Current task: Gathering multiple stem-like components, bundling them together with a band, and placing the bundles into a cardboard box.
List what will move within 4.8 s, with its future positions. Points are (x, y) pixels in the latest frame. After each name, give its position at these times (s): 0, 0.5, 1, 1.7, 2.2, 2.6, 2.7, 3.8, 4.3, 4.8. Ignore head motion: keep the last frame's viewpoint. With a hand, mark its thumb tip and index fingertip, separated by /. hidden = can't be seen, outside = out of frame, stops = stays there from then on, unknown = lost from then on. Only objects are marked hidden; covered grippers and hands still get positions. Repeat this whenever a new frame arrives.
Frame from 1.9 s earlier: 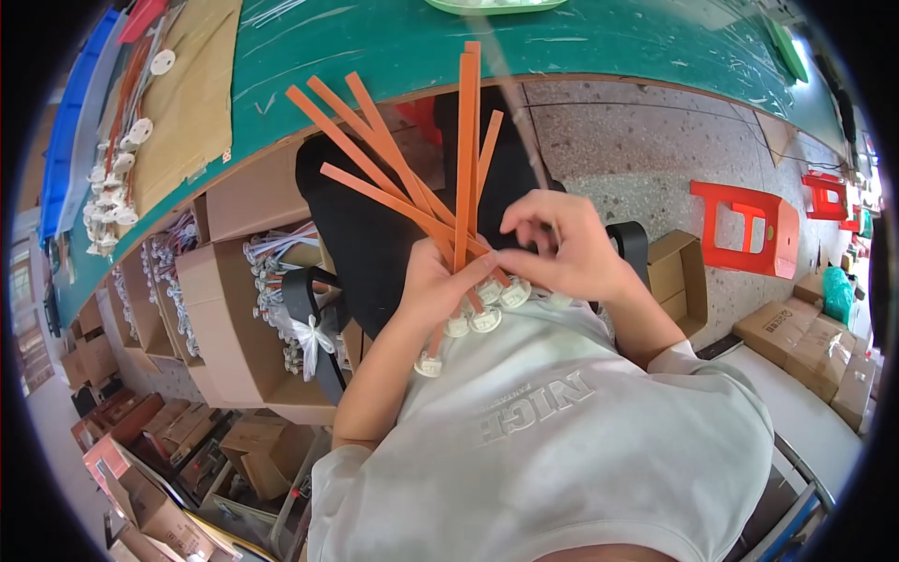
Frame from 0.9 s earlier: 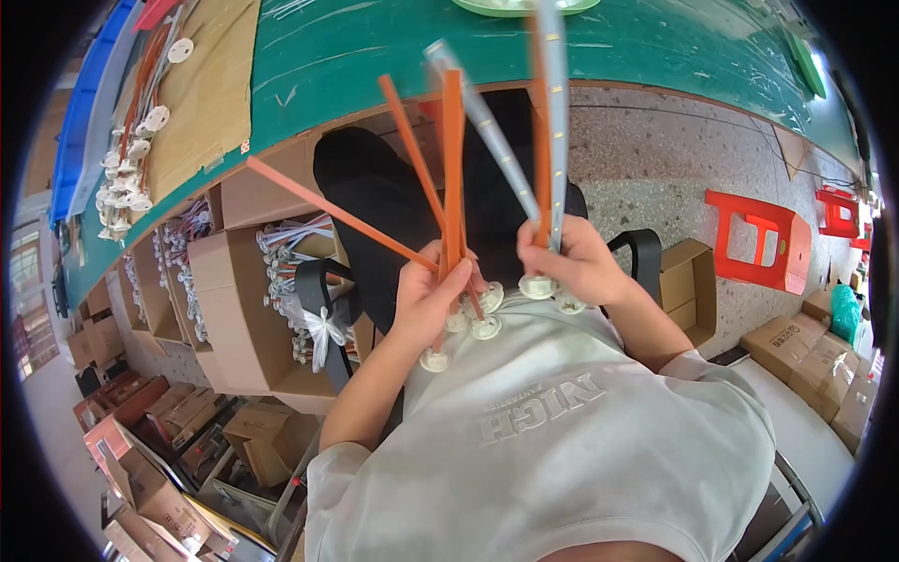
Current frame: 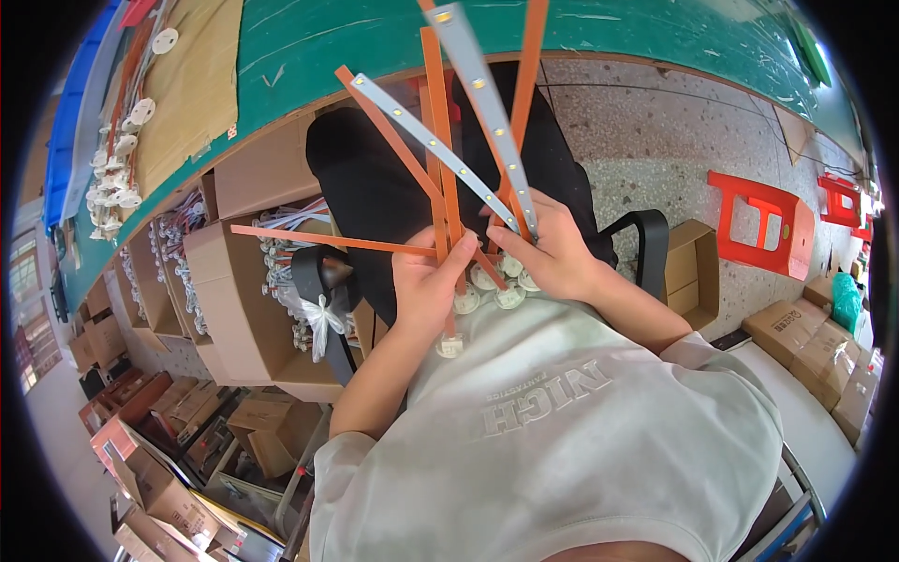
bundle of orange and white LED strips with round bases: (471, 218) (462, 219) (455, 233) (428, 230) (405, 255) (372, 266) (379, 276) (463, 223) (552, 198) (565, 212)
left hand: (466, 236)/(470, 236) (465, 244)/(462, 234) (462, 259)/(462, 244) (454, 255)/(448, 204) (436, 231)/(437, 238) (431, 212)/(431, 217) (437, 221)/(435, 225) (498, 211)/(475, 188) (151, 130)/(135, 102) (174, 24)/(160, 35)
right hand: (495, 227)/(497, 222) (499, 267)/(493, 249) (492, 272)/(493, 261) (454, 266)/(441, 226) (477, 265)/(482, 176) (383, 305)/(339, 197) (388, 314)/(340, 220) (415, 257)/(390, 229) (486, 205)/(494, 213) (494, 227)/(508, 223)

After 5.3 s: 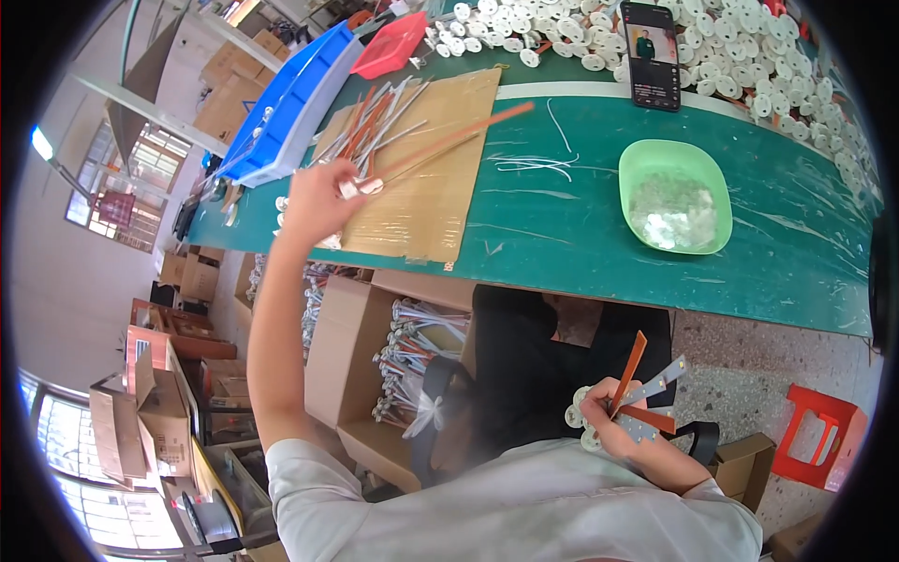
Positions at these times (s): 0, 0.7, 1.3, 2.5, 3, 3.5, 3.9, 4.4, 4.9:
bundle of orange and white LED strips with round bases: (618, 407) (616, 409) (616, 405) (540, 333) (393, 143) (405, 129) (410, 121) (473, 321) (607, 374)
left hand: (360, 197)/(352, 173) (353, 185)/(349, 178) (357, 171)/(349, 173) (511, 341)/(510, 333) (431, 197)/(415, 155) (394, 46)/(354, 31) (392, 5)/(365, 5) (510, 419)/(442, 286) (587, 466)/(593, 455)
right hand: (576, 409)/(589, 408) (581, 407)/(595, 414) (581, 403)/(594, 410) (503, 399)/(528, 313) (381, 166)/(399, 154) (407, 157)/(424, 128) (399, 155)/(418, 121) (415, 335)/(420, 315) (565, 374)/(581, 384)

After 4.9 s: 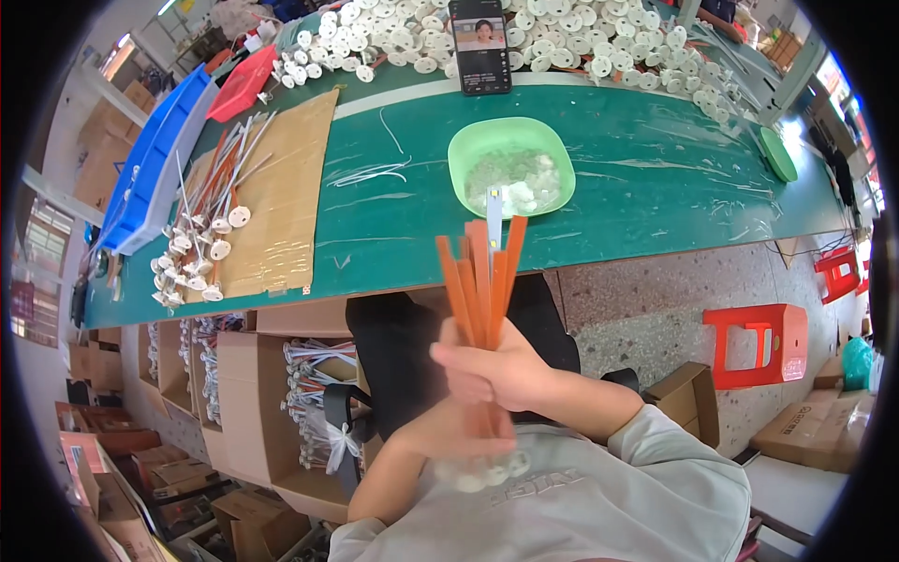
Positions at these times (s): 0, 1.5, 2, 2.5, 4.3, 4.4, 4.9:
bundle of orange and white LED strips with round bases: (485, 351) (444, 355) (440, 352) (440, 356) (478, 365) (487, 366) (471, 361)
white twist tie: (391, 131) (391, 131) (391, 131) hidden (485, 374) hidden hidden
left hand: (504, 444)/(507, 433) (441, 379)/(469, 394) (435, 363)/(465, 381) (440, 369)/(463, 387) (473, 369)/(503, 364) (485, 377)/(503, 373) (495, 388)/(491, 359)
right hand: (434, 360)/(455, 366) (543, 188)/(547, 169) (448, 169)/(447, 160) (402, 144)/(398, 143) (499, 388)/(493, 380) (501, 403)/(486, 396) (494, 407)/(472, 392)

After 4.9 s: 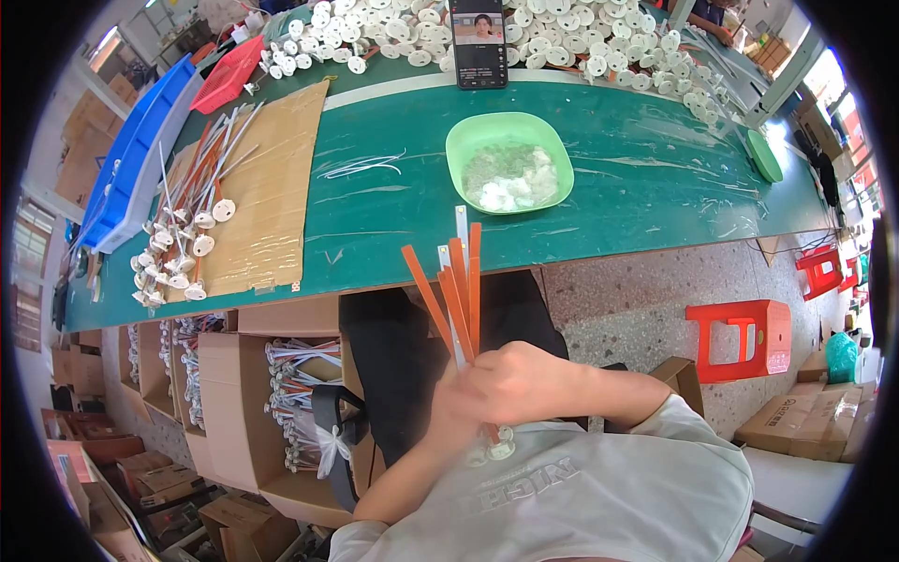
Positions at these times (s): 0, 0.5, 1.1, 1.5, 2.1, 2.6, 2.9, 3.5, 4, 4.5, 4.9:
bundle of orange and white LED strips with round bases: (466, 358) (460, 367) (448, 349) (436, 356) (458, 358) (471, 358) (472, 358) (466, 359) (460, 362) (471, 365) (472, 361)
white twist tie: hidden hidden (451, 353) (445, 366) (470, 373) (482, 371) (479, 367) hidden hidden hidden hidden
left hand: (490, 385)/(485, 355) (478, 395)/(495, 389) (451, 356)/(466, 347) (431, 364)/(462, 371) (458, 367)/(481, 372) (468, 364)/(488, 369) (472, 363)/(486, 365) (465, 368)/(458, 351) (456, 368)/(463, 365) (473, 384)/(467, 371) (476, 379)/(469, 368)
right hand: (491, 404)/(469, 389) (480, 405)/(473, 395) (462, 350)/(463, 340) (468, 377)/(458, 361) (478, 364)/(478, 364) (499, 371)/(495, 367) (492, 369)/(494, 359) (471, 353)/(474, 359) (486, 379)/(478, 363) (481, 376)/(476, 368) (488, 375)/(483, 369)

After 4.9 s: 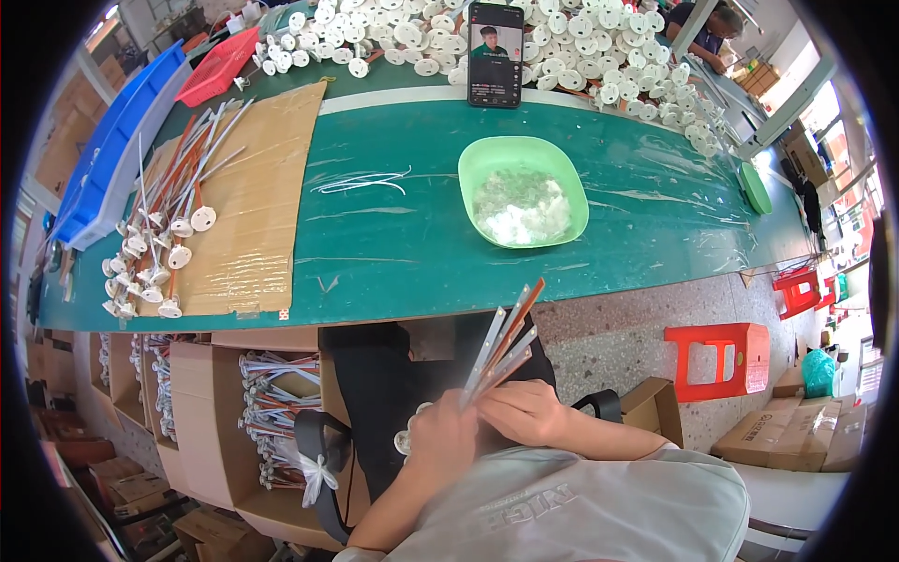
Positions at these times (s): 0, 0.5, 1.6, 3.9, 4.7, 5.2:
bundle of orange and white LED strips with round bases: (471, 393) (461, 392) (191, 459) (304, 474) (297, 468) (307, 464)
left hand: (473, 411)/(465, 399) (458, 408)/(450, 393) (182, 452)/(185, 453) (290, 467)/(292, 469) (294, 462)/(284, 458) (324, 459)/(336, 471)
right hand: (488, 407)/(484, 403) (474, 401)/(468, 394) (253, 277)/(242, 259) unknown

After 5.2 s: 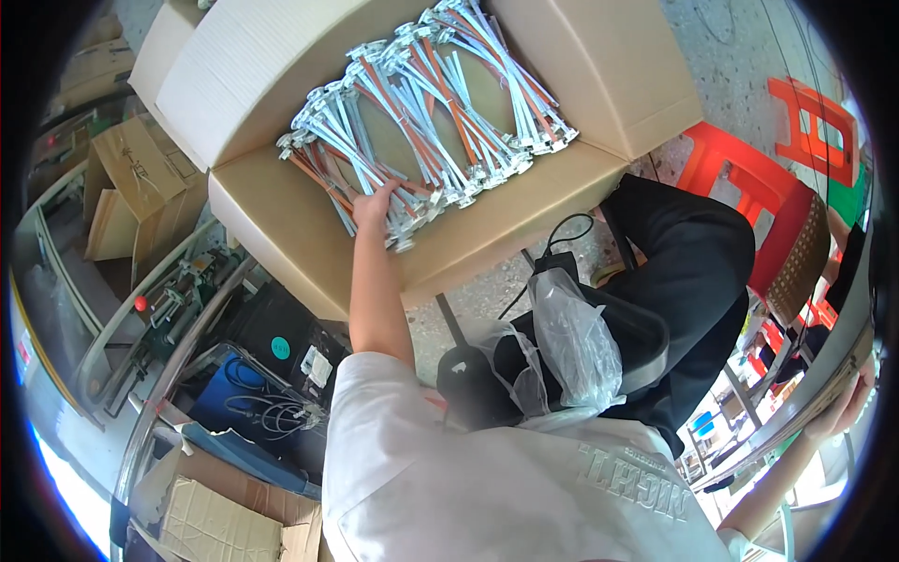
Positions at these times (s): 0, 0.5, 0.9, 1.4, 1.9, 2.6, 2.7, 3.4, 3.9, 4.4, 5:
left hand: (394, 182)/(379, 198) (392, 154)/(348, 163) (430, 59)/(390, 40) unknown
right hand: (856, 375)/(862, 352) (845, 344)/(848, 343) (841, 365)/(845, 367) (821, 396)/(832, 389) (790, 365)/(806, 349) (774, 326)/(785, 310) (775, 322)/(784, 308) (790, 372)/(796, 364) (792, 371)/(799, 359) (785, 372)/(796, 358) (843, 408)/(853, 390)

